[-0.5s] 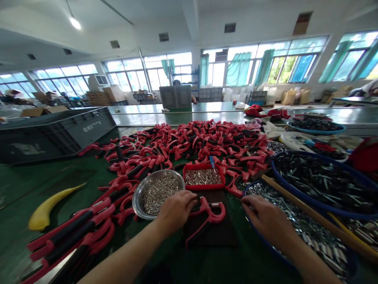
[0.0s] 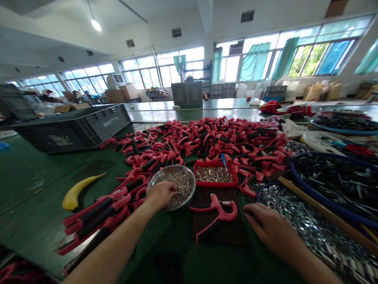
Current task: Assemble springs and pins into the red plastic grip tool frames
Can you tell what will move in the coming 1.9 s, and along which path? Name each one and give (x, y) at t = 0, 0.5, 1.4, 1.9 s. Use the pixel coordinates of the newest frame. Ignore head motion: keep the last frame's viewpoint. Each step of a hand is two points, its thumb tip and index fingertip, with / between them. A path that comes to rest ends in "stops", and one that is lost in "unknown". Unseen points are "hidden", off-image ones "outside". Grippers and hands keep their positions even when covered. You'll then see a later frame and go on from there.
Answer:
left hand: (177, 192)/(177, 192) (203, 197)/(202, 200) (208, 208)/(208, 208) (207, 210)/(207, 208)
right hand: (248, 214)/(242, 212) (231, 213)/(225, 206) (223, 207)/(221, 208) (228, 214)/(217, 209)

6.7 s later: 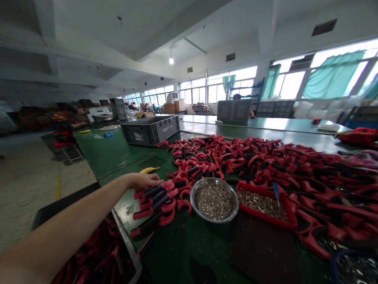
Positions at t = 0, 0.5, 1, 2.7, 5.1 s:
bunch of red and black hand grippers: (155, 205) (155, 208) (149, 200) (159, 232) outside
left hand: (165, 184)/(160, 185) (159, 187)/(156, 197) (155, 190)/(161, 194) unknown

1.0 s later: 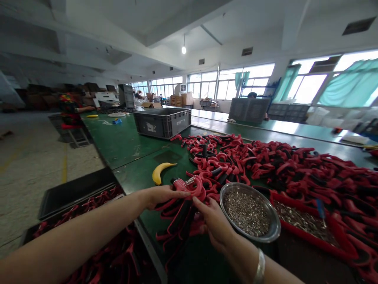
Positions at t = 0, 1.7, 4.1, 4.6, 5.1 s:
bunch of red and black hand grippers: (182, 205) (198, 246) outside outside outside
right hand: (193, 196)/(197, 196) (211, 237)/(206, 212) outside outside outside

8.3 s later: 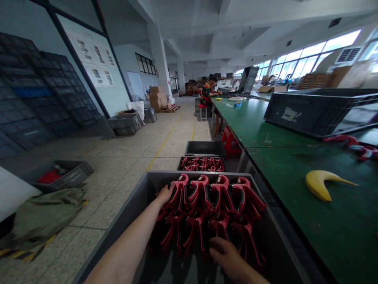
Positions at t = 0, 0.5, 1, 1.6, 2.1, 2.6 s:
right hand: (212, 250)/(207, 244) (217, 249)/(212, 246) (218, 255)/(213, 250) (222, 259)/(216, 253) (222, 259)/(217, 253) (228, 262)/(221, 257)

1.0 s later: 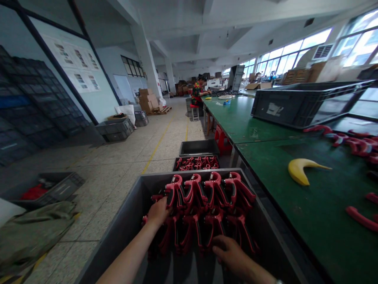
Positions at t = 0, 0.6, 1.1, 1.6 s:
left hand: (172, 208)/(170, 202) (169, 204)/(168, 202) (171, 208)/(171, 202) (168, 188)/(164, 187)
right hand: (214, 248)/(209, 243) (218, 251)/(212, 246) (218, 251)/(213, 246) (224, 253)/(217, 249)

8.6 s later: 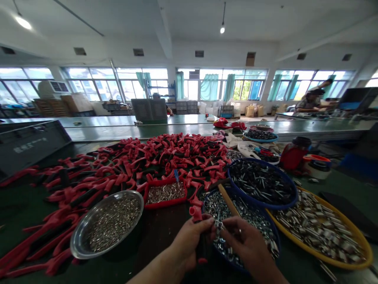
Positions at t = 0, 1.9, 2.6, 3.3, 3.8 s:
red and black gripper handle: (199, 231) (161, 260) (155, 255) (161, 257) (161, 260)
metal coil spring: (218, 226) (166, 235) (158, 224) (168, 229) (165, 229)
left hand: (213, 218)/(209, 217) (176, 251)/(175, 253) (165, 229)/(170, 231) (169, 229)/(174, 242) (169, 230)/(173, 238)
right hand: (221, 232)/(219, 227) (163, 235)/(161, 229) (221, 222)/(215, 217) (213, 209)/(211, 211) (173, 235)/(170, 235)

